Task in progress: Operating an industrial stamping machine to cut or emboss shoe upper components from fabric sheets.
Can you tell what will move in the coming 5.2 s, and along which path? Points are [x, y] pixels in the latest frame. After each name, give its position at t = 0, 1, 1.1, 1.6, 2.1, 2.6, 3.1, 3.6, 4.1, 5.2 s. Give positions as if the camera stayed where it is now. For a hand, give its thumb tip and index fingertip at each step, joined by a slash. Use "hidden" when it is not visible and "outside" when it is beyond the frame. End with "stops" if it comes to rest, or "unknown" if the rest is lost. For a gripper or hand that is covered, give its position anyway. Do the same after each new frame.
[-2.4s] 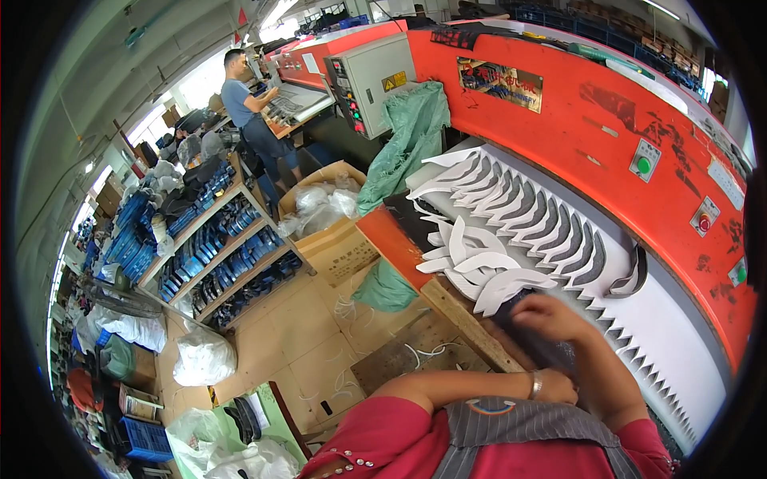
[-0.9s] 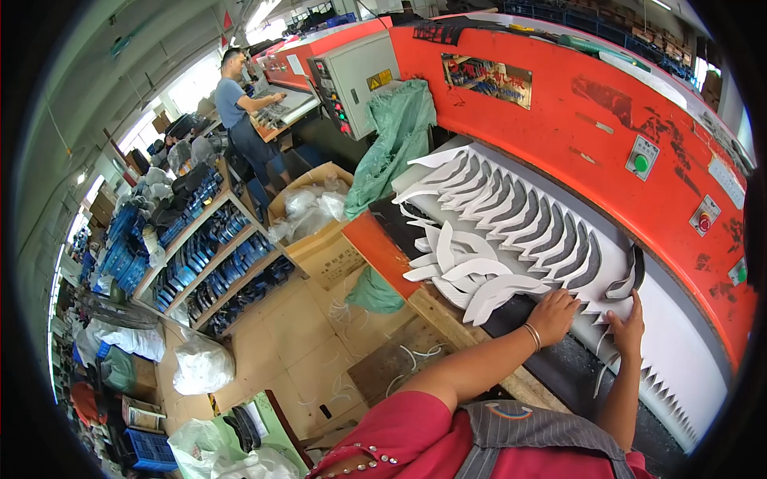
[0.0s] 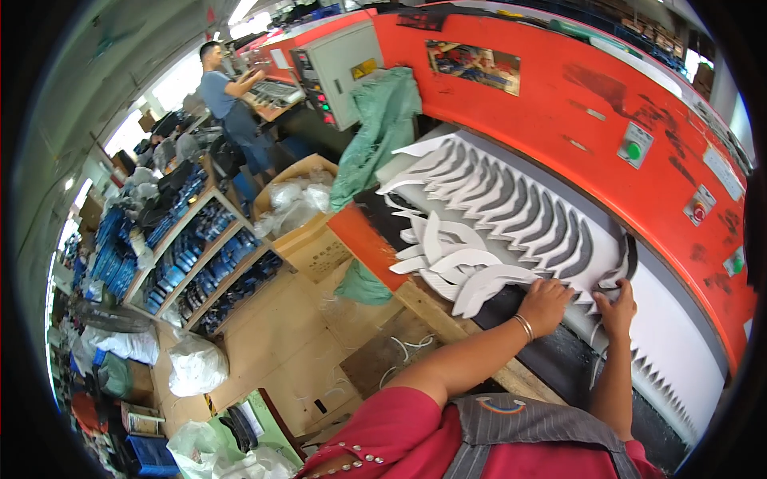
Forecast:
curved metal cutting die: [622, 263] [588, 237] [589, 236] [589, 238] [613, 214] [613, 214] [613, 214] [592, 218] [606, 225] [619, 199]
white fabric sheet: [599, 266] [599, 266] [599, 266] [591, 257] [605, 232] stops
sliding press table with wooden edge: [551, 353] [551, 353] [551, 353] [549, 317] [599, 260] [599, 260] [575, 284] [541, 309] stops
left hand: [564, 308]/[571, 289] [554, 277]/[553, 270] [555, 276]/[554, 269] [556, 266]/[554, 261] [613, 164]/[610, 167] [570, 286]/[557, 290] [581, 315]/[571, 321] [564, 260]/[567, 236] [583, 268]/[581, 249] [617, 141]/[608, 144]
right hand: [598, 297]/[618, 282] [561, 282]/[579, 267] [561, 281]/[579, 266] [562, 269]/[579, 254] [735, 252]/[744, 257] [652, 277]/[668, 263] [585, 357]/[594, 337] [590, 239]/[592, 243] [607, 245]/[609, 240] [717, 209]/[732, 217]

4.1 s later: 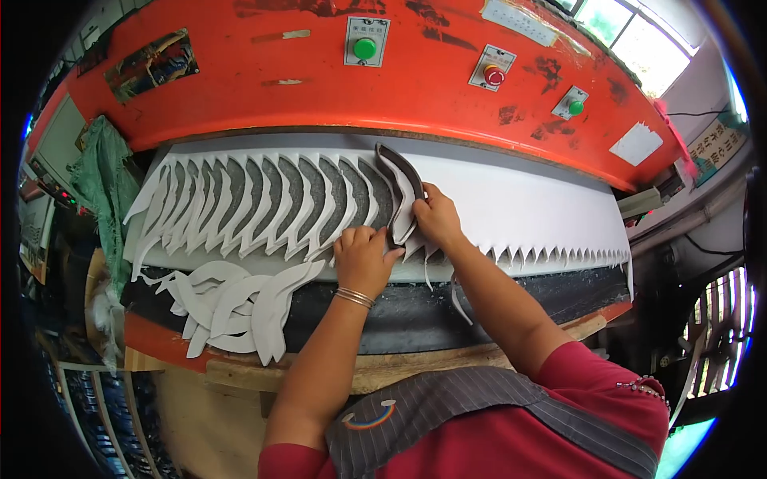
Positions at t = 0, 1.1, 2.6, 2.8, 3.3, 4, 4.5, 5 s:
curved metal cutting die: [403, 195] [403, 168] [404, 309] [411, 384] [410, 386] [449, 216] [422, 209] [420, 205]
stack of curved white cut pieces: hidden hidden hidden [383, 350] [406, 360] [261, 327] stops
left hand: [400, 252]/[385, 231] [367, 76]/[352, 89] [385, 353]/[348, 303] [401, 379]/[376, 327] [413, 381]/[393, 350] [373, 269]/[364, 242] [409, 262]/[399, 238] [413, 263]/[400, 240]
right hand: [419, 200]/[419, 187] [575, 93]/[601, 95] [430, 308]/[405, 282] [434, 381]/[393, 355] [411, 336]/[390, 321] [450, 244]/[453, 229] [432, 243]/[435, 219] [431, 242]/[435, 221]

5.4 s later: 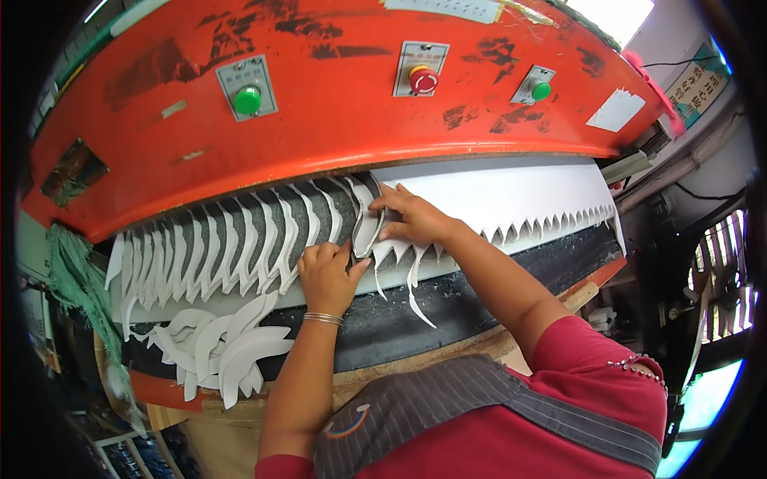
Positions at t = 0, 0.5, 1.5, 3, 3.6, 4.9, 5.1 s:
curved metal cutting die: [367, 216] [347, 229] [347, 229] [389, 223] [402, 220] [393, 238] [439, 364]
white fabric sheet: [348, 222] [358, 241] stops
sliding press table with wooden edge: [378, 326] [387, 315] [369, 344] [418, 369] stops
left hand: [368, 267]/[351, 246] [250, 145]/[239, 178] [392, 378]/[388, 377] [392, 284]/[377, 265] [225, 138]/[222, 159] [408, 378]/[401, 365] [418, 383]/[374, 353]
right hand: [383, 239]/[376, 208] [565, 72]/[593, 60] [393, 306]/[396, 286] [404, 226]/[401, 202] [574, 73]/[596, 66] [404, 253]/[384, 244] [459, 355]/[413, 336]

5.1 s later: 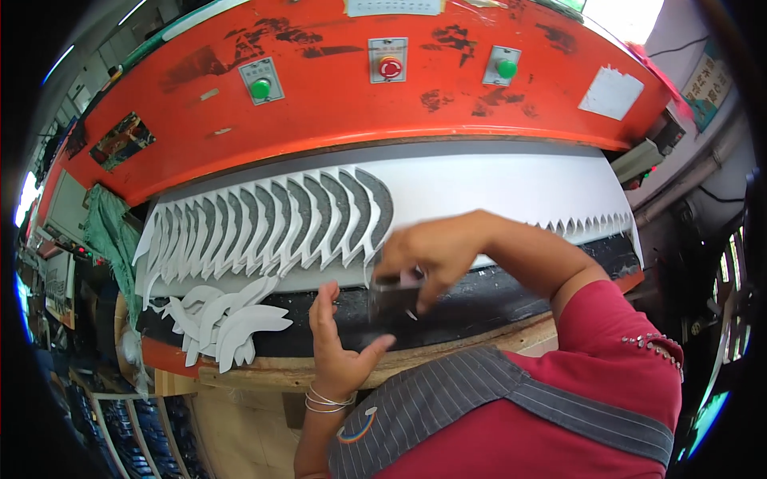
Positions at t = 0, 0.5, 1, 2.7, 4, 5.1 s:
curved metal cutting die: [395, 299] [367, 334] [392, 227] [403, 196] [402, 202] [425, 196]
stack of curved white cut pieces: hidden [350, 330] [261, 305] [295, 326] stops
left hand: [386, 336]/[341, 290] [388, 358]/[326, 313] [294, 299]/[253, 261] [269, 139]/[266, 144] [393, 263]/[387, 249] [423, 243]/[409, 223]
right hand: [430, 311]/[386, 285] [389, 328]/[371, 298] [417, 240]/[408, 214] [526, 65]/[545, 53] [413, 207]/[426, 202] [439, 195]/[443, 178]

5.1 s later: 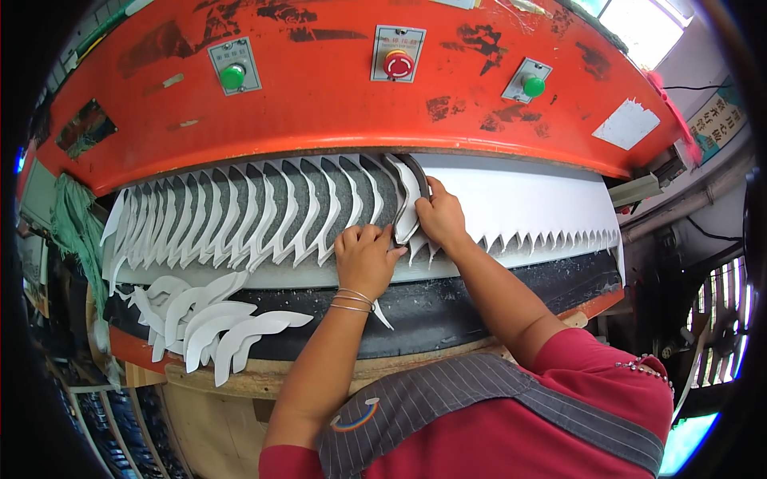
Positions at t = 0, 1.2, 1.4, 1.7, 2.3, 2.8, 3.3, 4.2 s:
curved metal cutting die: [407, 199] hidden hidden [461, 213] outside [451, 476] [484, 445] [501, 249]
sliding press table with wooden edge: [372, 321] [369, 314] [389, 310] [411, 346] [391, 364] stops
stack of curved white cut pieces: hidden hidden hidden hidden [490, 424] [457, 407] [439, 418] [236, 355]
left hand: [403, 251]/[389, 228] [420, 339]/[411, 340] [436, 353]/[426, 351] [450, 388]/[437, 390] [493, 453]/[457, 433] [477, 456]/[444, 437] [451, 440]/[425, 436] [425, 288]/[413, 271]
right hand: [423, 199]/[428, 180] [404, 328]/[403, 319] [456, 260]/[447, 245] [489, 219]/[460, 202] [524, 448]/[491, 428] [480, 421]/[453, 387] [475, 396]/[464, 378] [475, 285]/[486, 254]

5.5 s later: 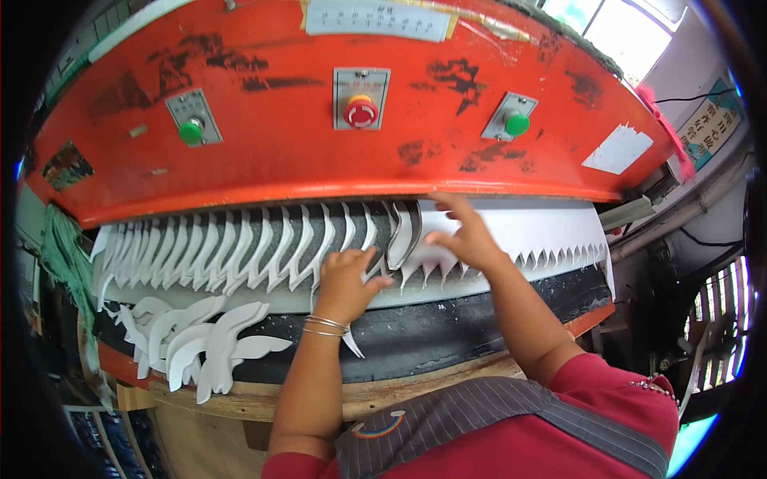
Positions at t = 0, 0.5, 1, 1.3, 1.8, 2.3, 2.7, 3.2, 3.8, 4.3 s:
curved metal cutting die: [404, 234] [404, 234] [404, 234] [404, 234] [424, 193] [432, 187] [437, 194] [437, 194] [437, 194] [426, 186]
sliding press table with wooden edge: [366, 345] [366, 345] [368, 311] [377, 322] [409, 293] [409, 293] [409, 293] [409, 293] [394, 280] [375, 302]
left hand: [381, 274]/[366, 248] [226, 175]/[216, 204] [404, 363]/[395, 360] [405, 358]/[393, 360] [413, 262]/[389, 226] [421, 261]/[407, 240] [403, 251]/[383, 225] [230, 146]/[223, 169] [399, 330]/[388, 330] [412, 329]/[402, 321]
right hand: [428, 236]/[435, 197] [507, 161]/[516, 162] [435, 372]/[430, 355] [435, 349]/[432, 328] [429, 208]/[426, 201] [439, 209]/[438, 198] [449, 189]/[457, 180] [502, 136]/[514, 140] [437, 344]/[437, 324] [418, 208]/[406, 198]

